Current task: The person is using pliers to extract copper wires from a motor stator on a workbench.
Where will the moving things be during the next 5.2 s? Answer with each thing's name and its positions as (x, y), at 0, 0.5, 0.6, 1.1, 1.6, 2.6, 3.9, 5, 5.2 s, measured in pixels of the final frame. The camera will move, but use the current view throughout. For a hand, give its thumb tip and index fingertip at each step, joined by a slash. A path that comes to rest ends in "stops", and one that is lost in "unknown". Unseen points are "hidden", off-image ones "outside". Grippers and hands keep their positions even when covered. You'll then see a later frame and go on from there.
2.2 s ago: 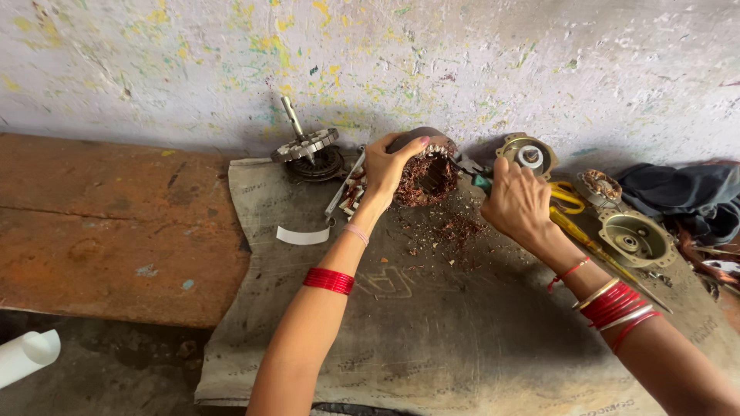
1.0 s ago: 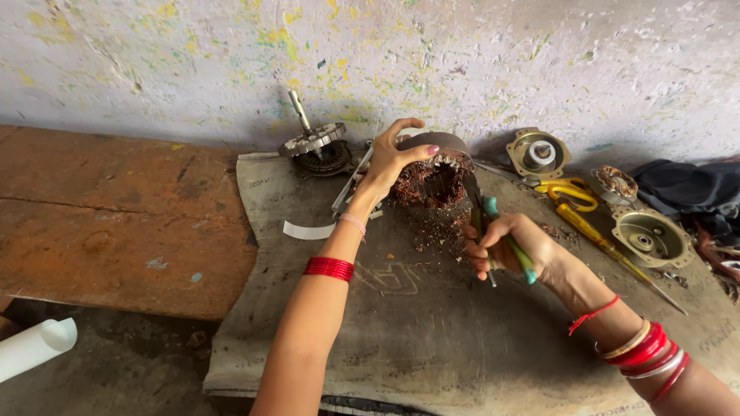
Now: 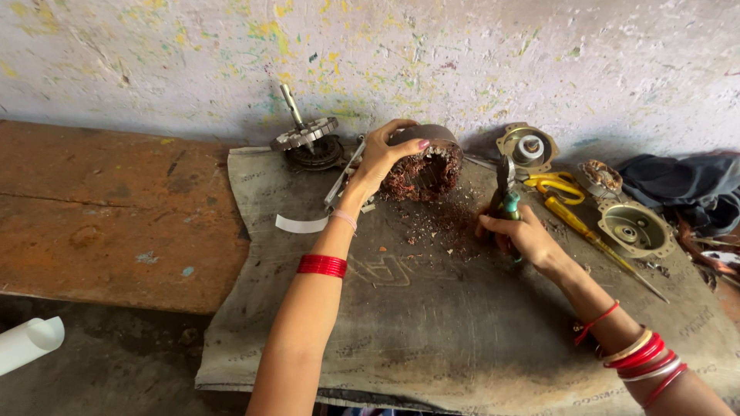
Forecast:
green-handled pliers: (508, 202) (501, 164) (501, 161) (492, 159) (482, 157) (480, 174) (479, 156) (485, 148) (483, 149)
right hand: (483, 217)/(479, 222) (537, 170)/(533, 133) (534, 171)/(535, 129) (510, 176)/(524, 131) (509, 161)/(500, 130) (490, 194)/(484, 197) (497, 153)/(490, 142) (510, 153)/(501, 109) (508, 144)/(498, 115)

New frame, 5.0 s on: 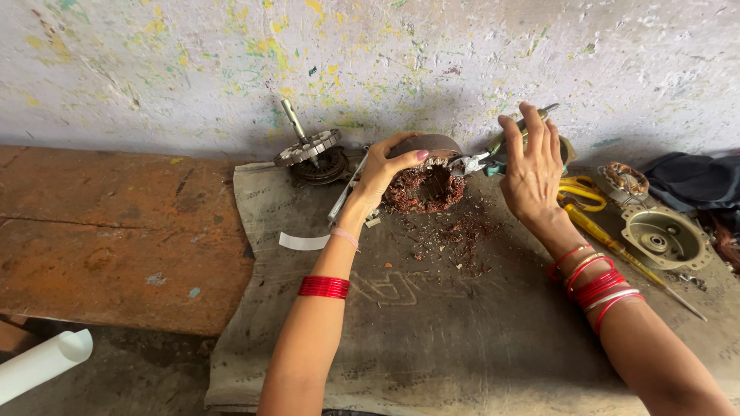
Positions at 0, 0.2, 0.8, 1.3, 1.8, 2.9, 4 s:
green-handled pliers: (490, 159) (489, 160) (488, 168) (484, 173) (487, 180) (510, 169) (503, 162)
right hand: (518, 164)/(505, 118) (516, 153)/(504, 124) (512, 161)/(507, 150) (478, 175)/(487, 171) (487, 188)/(480, 180) (514, 154)/(519, 126) (511, 148)/(511, 115)

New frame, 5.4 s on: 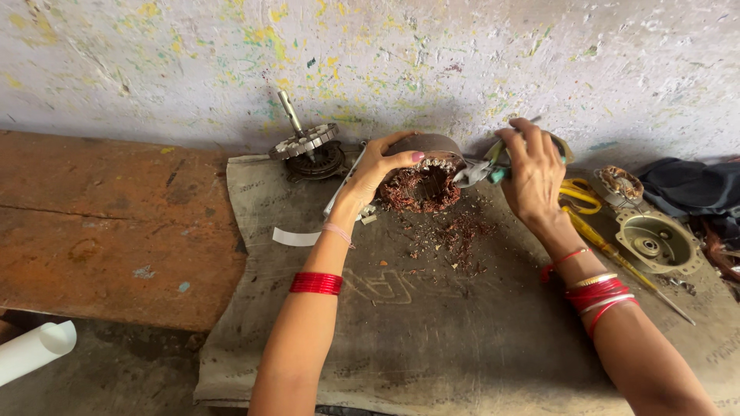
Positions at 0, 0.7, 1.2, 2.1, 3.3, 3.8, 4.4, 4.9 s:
green-handled pliers: (493, 166) (517, 150) (497, 151) (484, 169) (491, 180) (500, 163) (497, 180) (502, 176)
left hand: (416, 159)/(420, 136) (417, 160)/(422, 138) (418, 159)/(424, 137) (421, 157)/(426, 136) (418, 142)/(419, 131) (407, 135)/(412, 143) (453, 163)/(429, 136) (427, 170)/(434, 140)
right hand: (506, 162)/(502, 131) (503, 142)/(503, 137) (480, 173)/(486, 172) (503, 149)/(503, 136) (499, 179)/(496, 159) (508, 154)/(505, 148) (506, 180)/(501, 161) (506, 165)/(505, 142)

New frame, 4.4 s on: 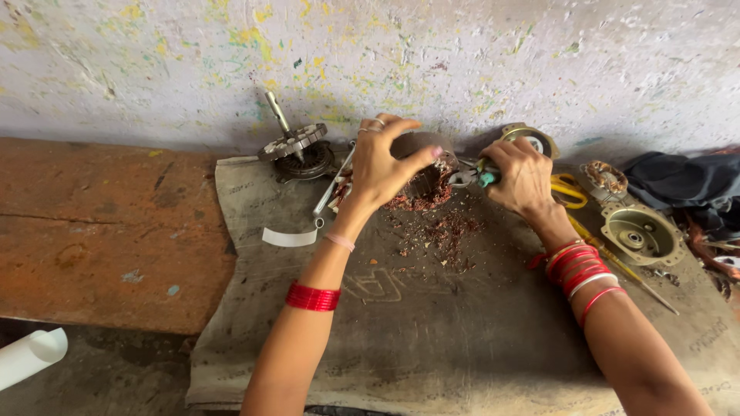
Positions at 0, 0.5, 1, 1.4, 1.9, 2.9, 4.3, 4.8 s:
green-handled pliers: (484, 174) (489, 170) (488, 154) (486, 159) (485, 157) (478, 165) (481, 167) (488, 169)
left hand: (440, 158)/(416, 131) (414, 165)/(421, 135) (405, 162)/(413, 134) (404, 161)/(413, 133) (420, 136)/(403, 121) (431, 138)/(403, 128) (433, 145)/(411, 128) (433, 146)/(411, 129)
right hand: (493, 174)/(488, 155) (493, 159)/(491, 136) (512, 156)/(504, 117) (509, 163)/(498, 121) (512, 151)/(498, 117) (502, 172)/(500, 138) (504, 178)/(506, 180) (518, 183)/(520, 190)

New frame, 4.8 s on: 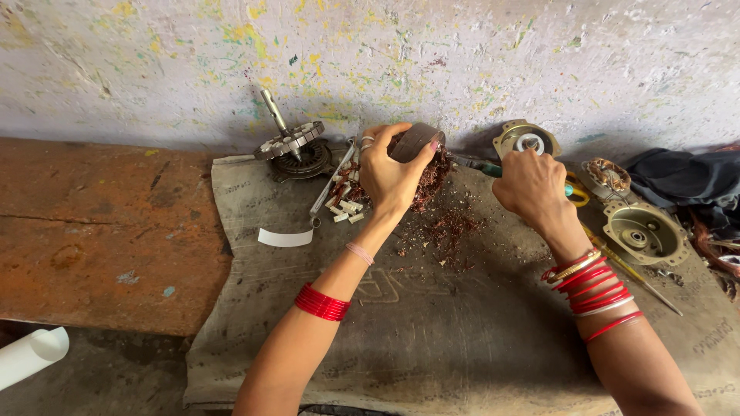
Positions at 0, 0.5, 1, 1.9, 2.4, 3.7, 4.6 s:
green-handled pliers: (489, 169) (489, 171) (482, 170) (484, 172) (480, 171) (473, 217) (470, 191)
left hand: (432, 146)/(409, 129) (432, 145)/(410, 129) (435, 153)/(406, 137) (434, 155)/(406, 139) (439, 157)/(411, 141) (409, 161)/(411, 134) (406, 138)/(403, 127)
right hand: (520, 183)/(522, 190) (518, 187)/(517, 196) (508, 186)/(513, 181) (506, 190)/(512, 196) (506, 191)/(507, 198) (477, 231)/(462, 237) (504, 196)/(448, 186)

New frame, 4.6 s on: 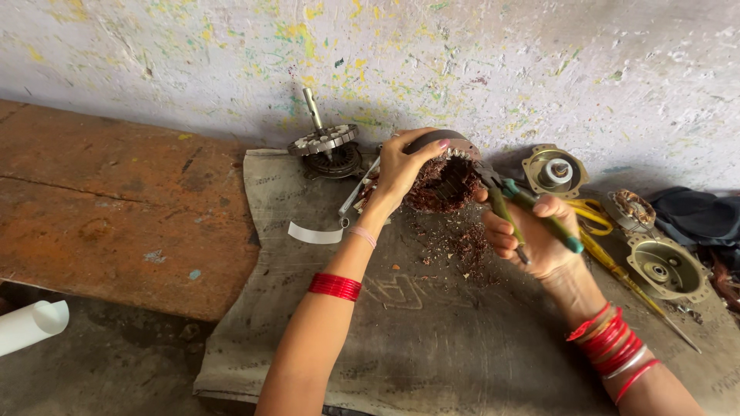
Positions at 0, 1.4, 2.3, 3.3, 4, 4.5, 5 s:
green-handled pliers: (508, 201) (551, 174) (533, 158) (516, 167) (510, 175) (500, 181) (496, 185)
left hand: (444, 146)/(439, 135) (437, 141)/(434, 134) (429, 146)/(432, 134) (431, 144)/(432, 136) (444, 152)/(446, 143) (432, 143)/(433, 135) (442, 143)/(435, 131)
right hand: (542, 208)/(485, 194) (531, 208)/(531, 181) (564, 163)/(564, 115) (549, 181)/(538, 121) (545, 168)/(525, 131) (519, 195)/(517, 177) (508, 208)/(493, 186)

